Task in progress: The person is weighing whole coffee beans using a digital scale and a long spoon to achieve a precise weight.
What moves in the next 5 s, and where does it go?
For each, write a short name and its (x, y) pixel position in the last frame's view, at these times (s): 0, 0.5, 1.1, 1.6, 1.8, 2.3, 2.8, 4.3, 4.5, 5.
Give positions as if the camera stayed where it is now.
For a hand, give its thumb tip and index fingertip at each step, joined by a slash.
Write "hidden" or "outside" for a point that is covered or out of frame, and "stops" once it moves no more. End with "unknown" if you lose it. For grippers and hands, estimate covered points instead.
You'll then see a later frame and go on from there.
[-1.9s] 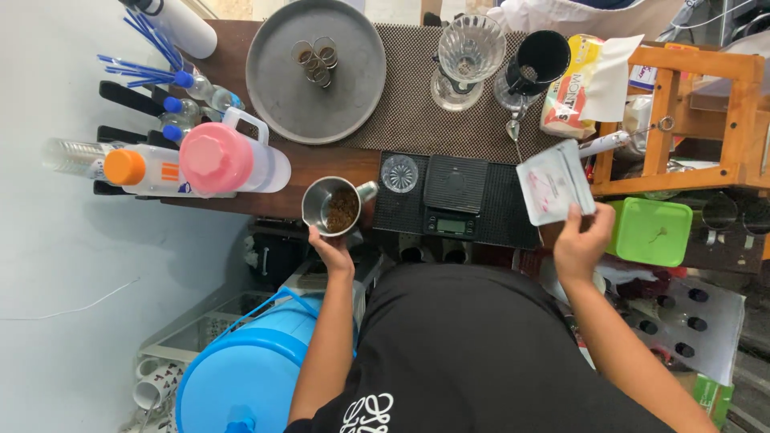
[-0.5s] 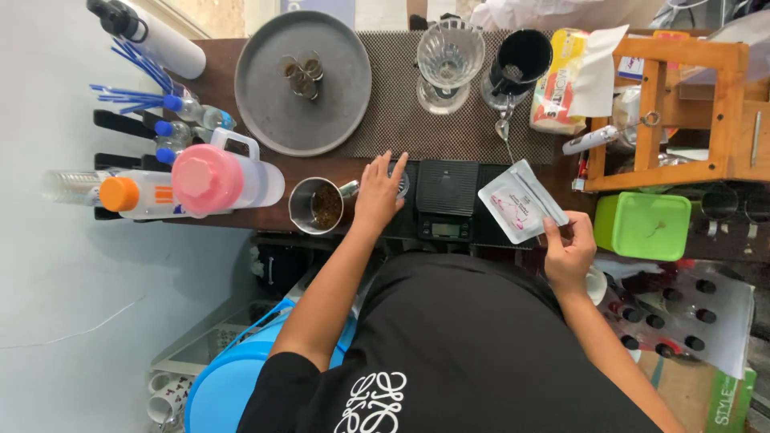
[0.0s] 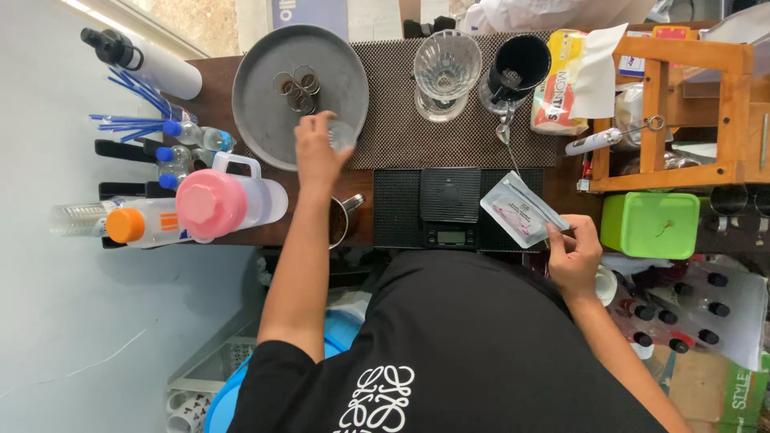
white resealable coffee pouch: (522, 209) (524, 219) (518, 225) (520, 228) (520, 228) (520, 228) (519, 227) (503, 228) (441, 201) (403, 198)
small clear cut glass: (339, 135) (327, 133) (315, 134) stops
black digital scale: (450, 215) (450, 215) (450, 215) (447, 216) (441, 214) (409, 220) (404, 228) stops
black square rubber scale pad: (450, 195) (450, 195) (450, 195) (448, 196) (440, 194) (408, 202) (468, 203) (451, 242) stops
left hand: (349, 154)/(335, 118) (337, 146)/(317, 111) (414, 193)/(407, 169) (428, 212)/(420, 202) (424, 216)/(412, 202) (393, 211)/(382, 204) (444, 206)/(435, 195) (413, 238)/(417, 219) (415, 262)/(424, 242) (419, 256)/(425, 237)
right hand: (549, 221)/(555, 225) (546, 234)/(553, 237) (526, 238)/(536, 215) (458, 233)/(482, 205) (460, 227)/(474, 203) (446, 230)/(440, 205) (530, 239)/(532, 221) (520, 241)/(517, 232) (467, 212)/(450, 205) (425, 201)/(417, 199)

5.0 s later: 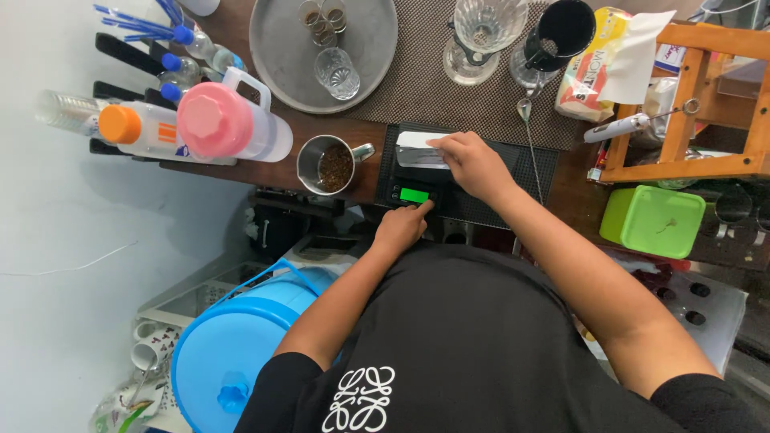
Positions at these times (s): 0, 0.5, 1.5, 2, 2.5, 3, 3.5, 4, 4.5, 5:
white resealable coffee pouch: (422, 149) (426, 149) (428, 151) (421, 151) (425, 153) (421, 148) (420, 151) (409, 138) stops
left hand: (420, 220)/(430, 202) (417, 220)/(431, 194) (424, 234)/(429, 196) (426, 233)/(440, 203) (424, 154)/(422, 173) (422, 157)/(427, 170) (427, 163)/(432, 179) (418, 153)/(420, 164) (443, 170)/(392, 126) (435, 164)/(402, 136)
right hand: (445, 155)/(438, 151) (458, 153)/(451, 142) (448, 151)/(449, 123) (442, 157)/(433, 150) (443, 156)/(440, 153) (438, 153)/(434, 150) (439, 152)/(437, 139) (434, 131)/(430, 130) (425, 147)/(424, 140) (434, 131)/(427, 131)

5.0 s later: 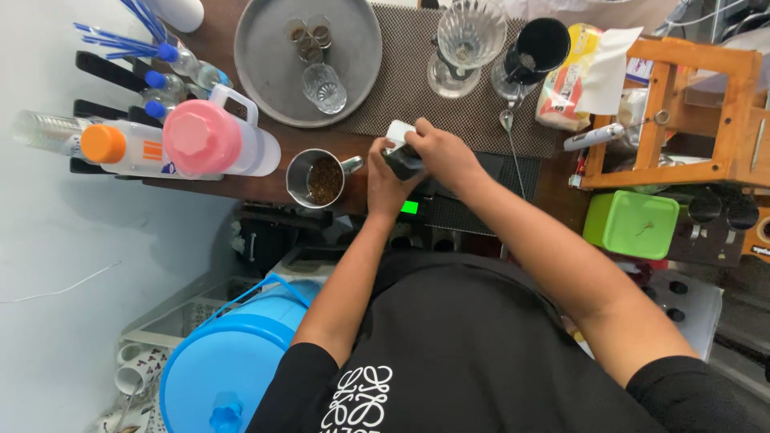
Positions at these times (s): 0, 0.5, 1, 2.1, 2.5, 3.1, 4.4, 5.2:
steel cup of coffee beans: (315, 178) (315, 178) (315, 178) (315, 178) (315, 181) (308, 180) (386, 200) (378, 193)
long twisted metal bar spoon: hidden hidden hidden (518, 169) (528, 200) (552, 198) (459, 193) (465, 176)
left hand: (424, 174)/(391, 147) (409, 175)/(375, 142) (403, 182)/(376, 138) (290, 186)/(290, 191) (311, 195)/(306, 194) (306, 192)/(297, 181) (374, 198)/(348, 170) (361, 189)/(344, 172)
right hand: (423, 142)/(416, 143) (415, 150)/(408, 128) (444, 177)/(449, 144) (523, 209)/(532, 194) (534, 232)/(524, 222) (553, 201)/(547, 200) (462, 193)/(468, 188) (495, 166)/(501, 162)

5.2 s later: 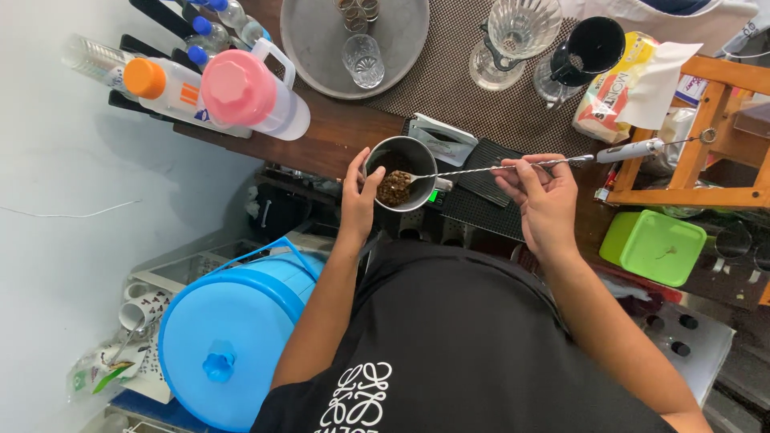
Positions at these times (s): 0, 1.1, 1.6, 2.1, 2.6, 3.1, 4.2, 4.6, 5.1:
steel cup of coffee beans: (401, 173) (383, 165) (350, 155) (348, 146) (349, 146) (349, 146) (349, 146) (349, 146) (361, 162)
long twisted metal bar spoon: (491, 168) (533, 153) (539, 154) (540, 156) (537, 159) (537, 158) (535, 152) (496, 148) (472, 173)
left hand: (385, 166)/(370, 148) (362, 153)/(355, 145) (328, 155)/(320, 156) (340, 155)/(305, 167) (469, 164)/(401, 119) (469, 159)/(414, 120) (451, 170)/(388, 131) (381, 164)/(311, 146) (384, 177)/(324, 145)
right hand: (523, 162)/(530, 159) (566, 153)/(572, 153) (572, 155)/(579, 155) (574, 158)/(580, 157) (570, 161)/(576, 161) (569, 160)/(576, 162) (565, 147)/(570, 158) (530, 137)/(535, 150) (489, 167)/(487, 170)

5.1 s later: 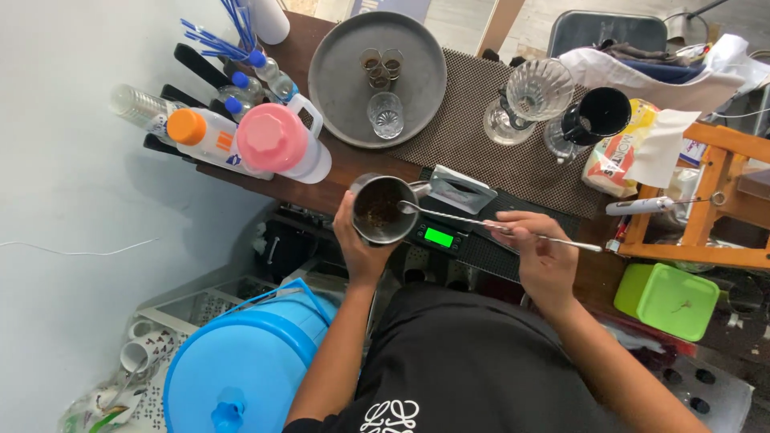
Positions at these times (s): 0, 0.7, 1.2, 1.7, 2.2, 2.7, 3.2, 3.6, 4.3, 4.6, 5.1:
steel cup of coffee beans: (385, 209) (406, 215) (390, 207) (371, 197) (378, 187) (378, 187) (378, 187) (378, 187) (378, 187) (378, 187) (382, 204)
long twisted metal bar spoon: (499, 227) (476, 220) (499, 217) (542, 210) (571, 223) (577, 226) (563, 230) (555, 218) (554, 214) (549, 215) (519, 225)
left hand: (405, 224)/(351, 193) (425, 234)/(374, 196) (416, 232)/(357, 193) (405, 212)/(343, 196) (407, 216)/(343, 199) (483, 220)/(435, 177) (485, 209)/(433, 170) (479, 203)/(436, 168) (469, 221)/(422, 186) (411, 219)/(347, 185) (396, 217)/(355, 197)
right hand: (516, 222)/(514, 225) (510, 207)/(498, 215) (540, 206)/(526, 214) (590, 211)/(574, 215) (618, 229)/(602, 232) (626, 235)/(610, 237) (606, 235)/(591, 239) (591, 218)/(577, 223) (609, 219)/(593, 223) (601, 217)/(586, 214) (548, 223)/(535, 220)

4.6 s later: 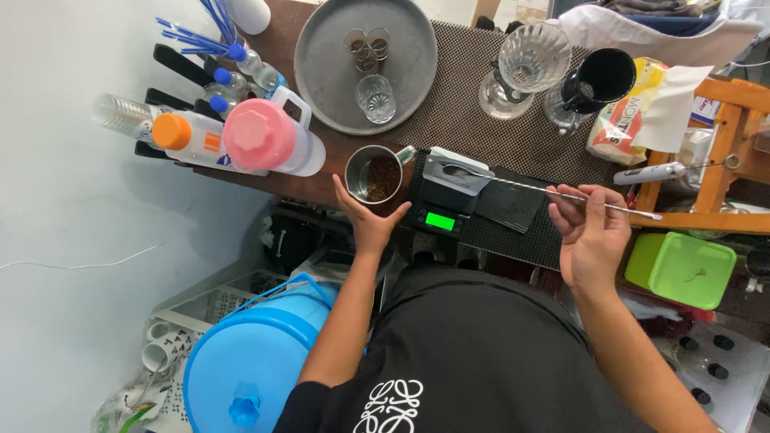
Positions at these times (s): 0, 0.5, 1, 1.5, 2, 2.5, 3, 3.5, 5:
steel cup of coffee beans: (374, 174) (377, 193) (398, 213) (401, 211) (366, 189) (374, 174) stops
long twisted metal bar spoon: (551, 192) (518, 207) (467, 211) (486, 202) (529, 188) (586, 203) (591, 206) (573, 204) (546, 189)
left hand: (410, 206)/(341, 176) (394, 205)/(349, 189) (408, 228)/(367, 204) (416, 226)/(364, 200) (396, 205)/(334, 190) (409, 199)/(351, 194) (495, 190)/(426, 151) (490, 189)/(434, 152) (398, 210)/(334, 186)
right hand: (606, 192)/(590, 189) (547, 203)/(534, 201) (486, 201)/(473, 200) (522, 187)/(506, 192) (574, 180)/(557, 182) (634, 207)/(618, 205) (642, 210)/(622, 209) (618, 207)/(600, 206) (592, 185)/(571, 186)

